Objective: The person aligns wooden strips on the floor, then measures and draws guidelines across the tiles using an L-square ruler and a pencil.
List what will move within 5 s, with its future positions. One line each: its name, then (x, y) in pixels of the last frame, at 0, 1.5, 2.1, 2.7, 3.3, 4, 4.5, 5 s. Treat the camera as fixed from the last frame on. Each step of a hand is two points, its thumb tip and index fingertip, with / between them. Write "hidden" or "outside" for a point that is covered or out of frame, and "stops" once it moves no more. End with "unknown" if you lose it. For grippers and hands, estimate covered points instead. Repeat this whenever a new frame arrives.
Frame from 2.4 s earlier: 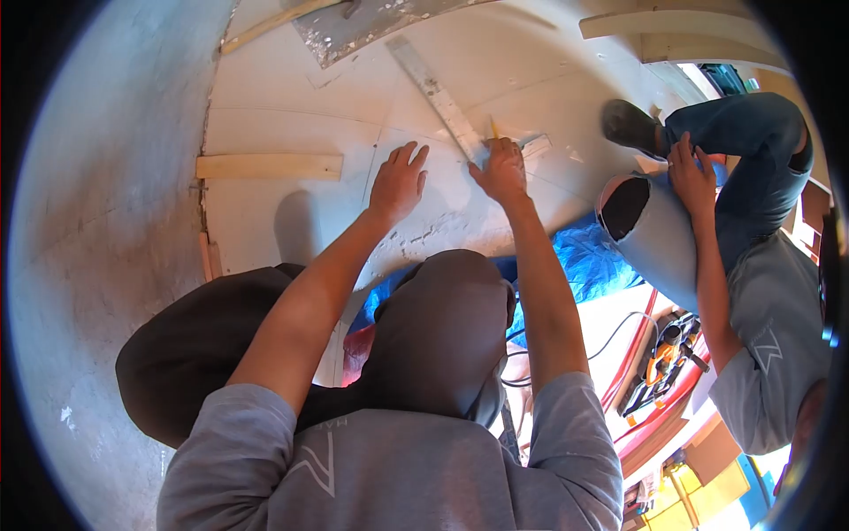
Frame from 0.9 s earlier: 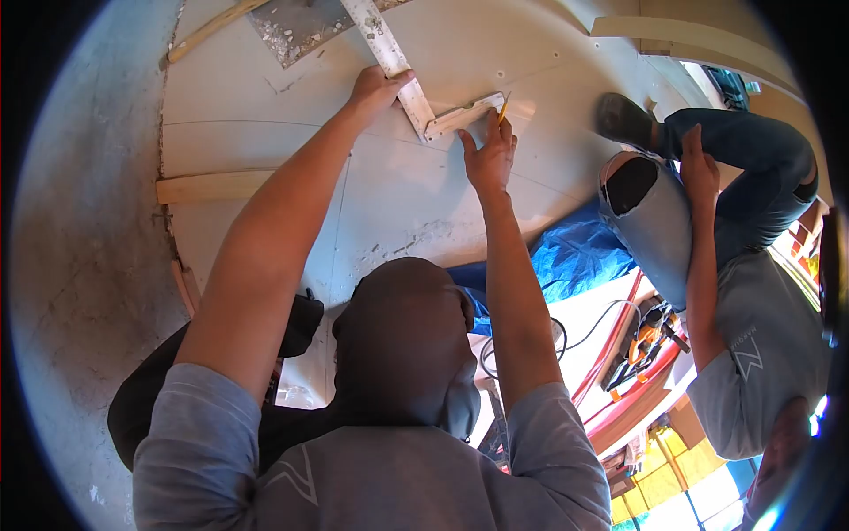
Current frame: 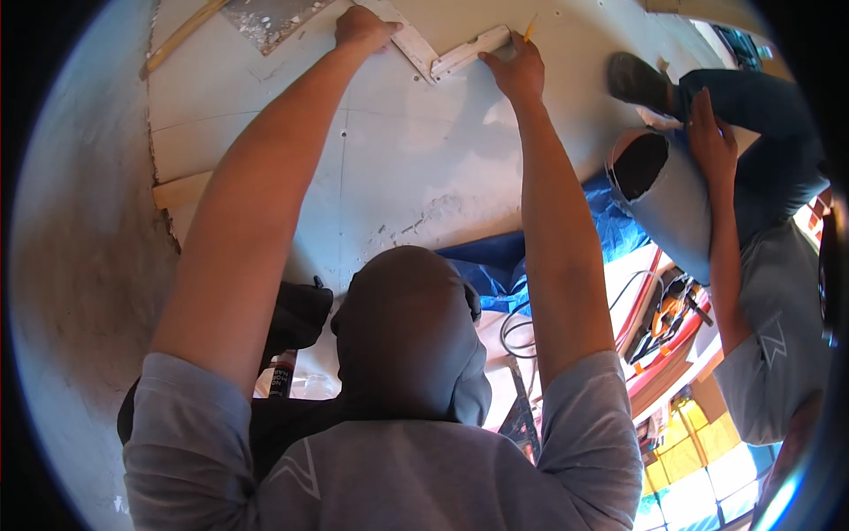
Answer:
metal L-square ruler: (409, 42) (425, 47) (428, 47) (428, 43) (428, 42) (425, 37) (423, 33) (430, 41)
yellow pencil: (529, 29) (539, 41) (541, 39) (443, 73) (441, 74) (434, 63) (425, 48) (469, 47)
left hand: (399, 28)/(381, 36) (405, 38)/(410, 9) (406, 38)/(413, 13) (415, 37)/(420, 14) (414, 36)/(419, 12) (409, 29)/(417, 11) (408, 24)/(415, 8) (403, 35)/(427, 16)
right hand: (481, 56)/(514, 33) (497, 59)/(527, 37) (498, 59)/(529, 35) (450, 93)/(455, 85) (454, 92)/(451, 86) (446, 80)/(444, 77) (441, 60)/(433, 55) (487, 87)/(480, 63)

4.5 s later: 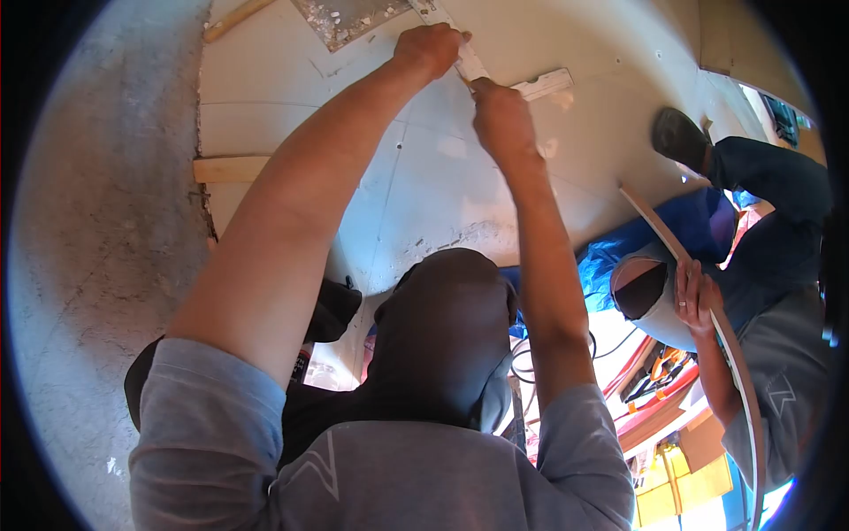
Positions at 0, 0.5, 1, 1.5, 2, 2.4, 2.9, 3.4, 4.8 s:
metal L-square ruler: (468, 64) (474, 73) (500, 99) (496, 107) stops
yellow pencil: (468, 84) (511, 85) (549, 122) (545, 130) (544, 131) (544, 133) (512, 162) (517, 154) (517, 165)
left hand: (455, 53)/(463, 35) (448, 63)/(474, 46) (443, 59)/(466, 40) (430, 61)/(460, 48) (437, 66)/(463, 53) (471, 79)/(464, 48) (470, 73)/(464, 56) (473, 75)/(468, 56) (468, 65)/(465, 50)
right hand: (482, 99)/(475, 91) (522, 128)/(519, 103) (530, 163)/(546, 129) (517, 168)/(540, 139) (516, 169)/(541, 141) (515, 170)/(540, 140) (520, 191)/(523, 166) (522, 177)/(524, 160) (529, 189)/(528, 171)

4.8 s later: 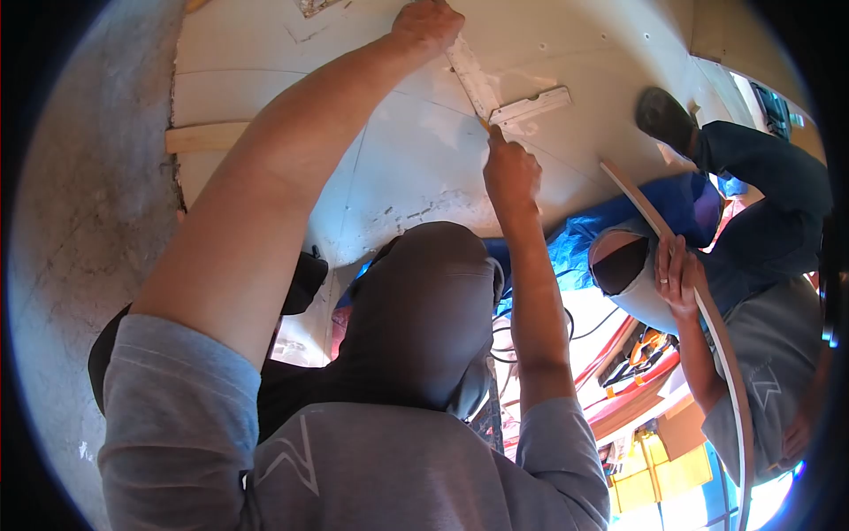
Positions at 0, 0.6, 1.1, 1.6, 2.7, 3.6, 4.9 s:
metal L-square ruler: (467, 73) (465, 73) (477, 58) (517, 66) (547, 44) (526, 27) (528, 6)
yellow pencil: (486, 125) (495, 141) (523, 101) (572, 112) (595, 80) (596, 72) (589, 70)
left hand: (440, 28)/(438, 15) (439, 29)/(439, 21) (330, 23)/outside (355, 126)/(348, 96) (500, 33)/(526, 5) (498, 19)/outside outside
right hand: (498, 150)/(497, 132) (503, 158)/(506, 138) (502, 126)/(518, 104) (534, 134)/(564, 112) (564, 97)/(583, 86) (545, 83)/(583, 68) (573, 94)/(586, 75)

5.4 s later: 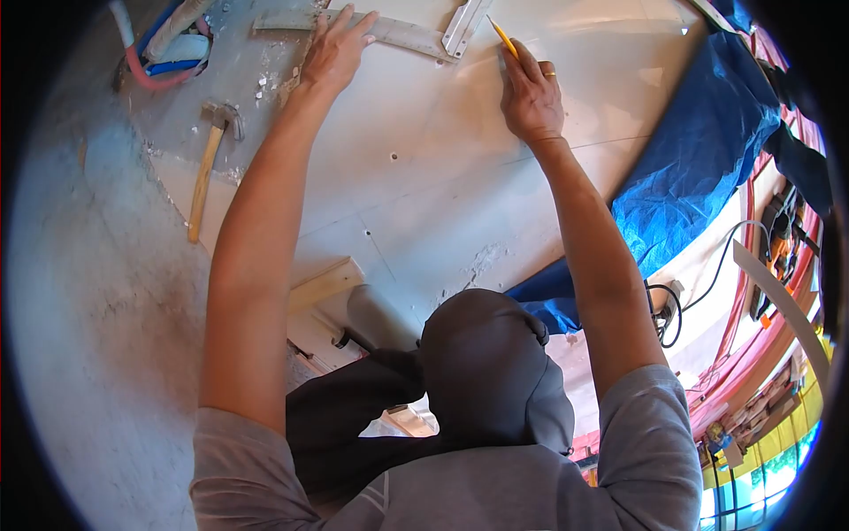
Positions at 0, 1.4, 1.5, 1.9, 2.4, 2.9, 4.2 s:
metal L-square ruler: (398, 35) (392, 36) (389, 35) (391, 38) (390, 37) (389, 35) (424, 42)
yellow pencil: (505, 40) (498, 35) (467, 28) (427, 60) (427, 62) (403, 54) (523, 113)
right hand: (515, 79)/(505, 49) (517, 67)/(491, 35) (502, 75)/(465, 32) (449, 72)/(444, 55) (454, 73)/(445, 60) (428, 58)/(416, 50) (537, 124)/(542, 115)

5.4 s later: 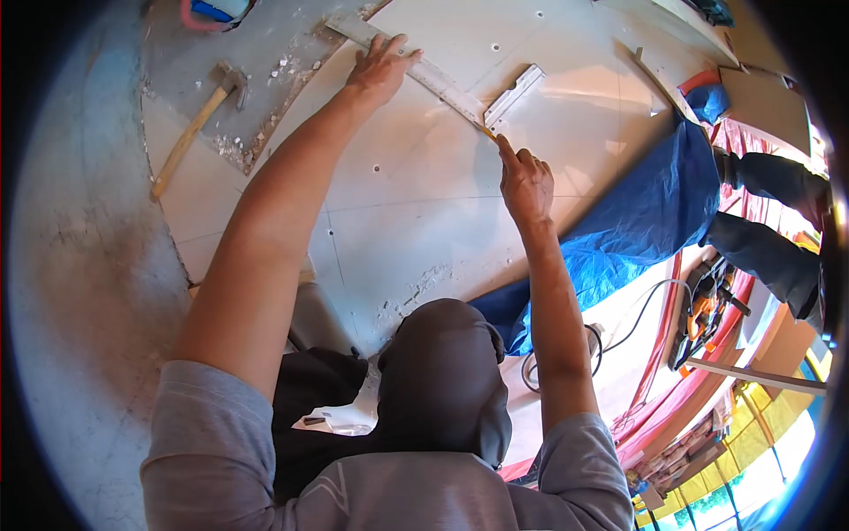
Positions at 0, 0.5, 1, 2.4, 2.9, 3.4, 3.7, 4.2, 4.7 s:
metal L-square ruler: (438, 84) (436, 81) (438, 83) (428, 78) (430, 79) (456, 74) (478, 84) (555, 118) (671, 129)
yellow pencil: (487, 131) (477, 124) (485, 132) (438, 96) (475, 74) (510, 101) (546, 110) (568, 181) (710, 171)
left hand: (391, 65)/(421, 53) (393, 66)/(420, 53) (398, 64)/(419, 53) (397, 64)/(417, 54) (388, 66)/(420, 50) (181, 210)/(203, 164) (174, 318)/(169, 279) (207, 370)/(180, 351) (119, 346)/(75, 293)
right hand: (513, 163)/(502, 138) (498, 146)/(487, 125) (506, 156)/(496, 135) (445, 106)/(445, 99) (476, 113)/(477, 85) (502, 147)/(506, 117) (521, 147)/(538, 119) (548, 191)/(560, 175) (656, 215)/(675, 173)

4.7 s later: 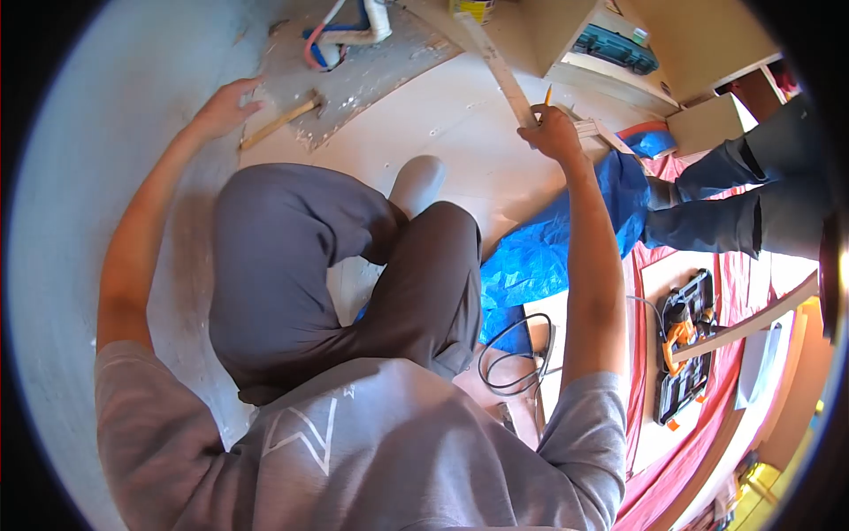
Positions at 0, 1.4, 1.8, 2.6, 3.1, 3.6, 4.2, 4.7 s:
metal L-square ruler: (508, 84) (457, 90) (456, 86) (455, 88) stops
yellow pencil: (547, 100) (518, 107) (504, 98) (502, 98) (503, 98) (473, 91) (467, 99) (455, 92)
left hand: (259, 103)/(267, 74) (440, 78)/(454, 74) (437, 80)/(451, 75) stops
right hand: (522, 130)/(533, 113) (494, 116)/(510, 109) (483, 107)/(496, 101) (480, 106)/(495, 101) (480, 106)/(496, 101) (476, 108)/(475, 96) (476, 107)/(472, 102) (463, 99)/(462, 98)

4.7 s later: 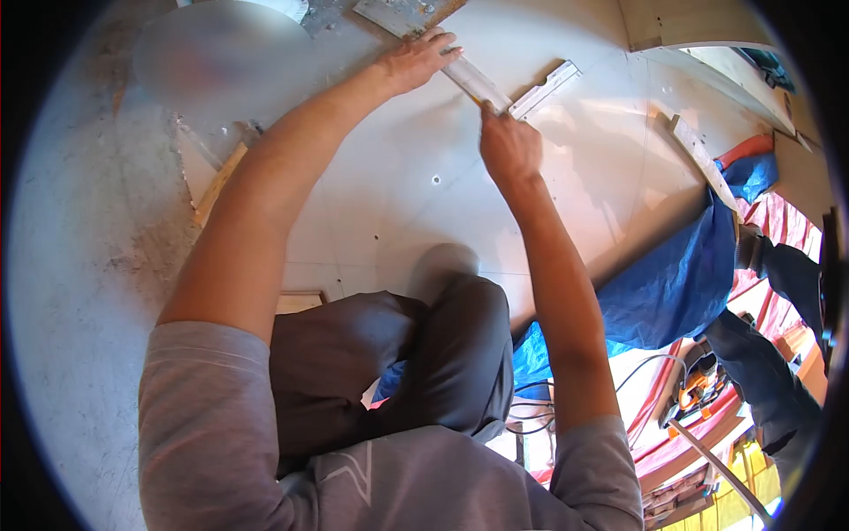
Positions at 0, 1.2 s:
yellow pencil: (478, 104) (503, 86)
right hand: (494, 123)/(492, 111) (500, 123)/(504, 96)

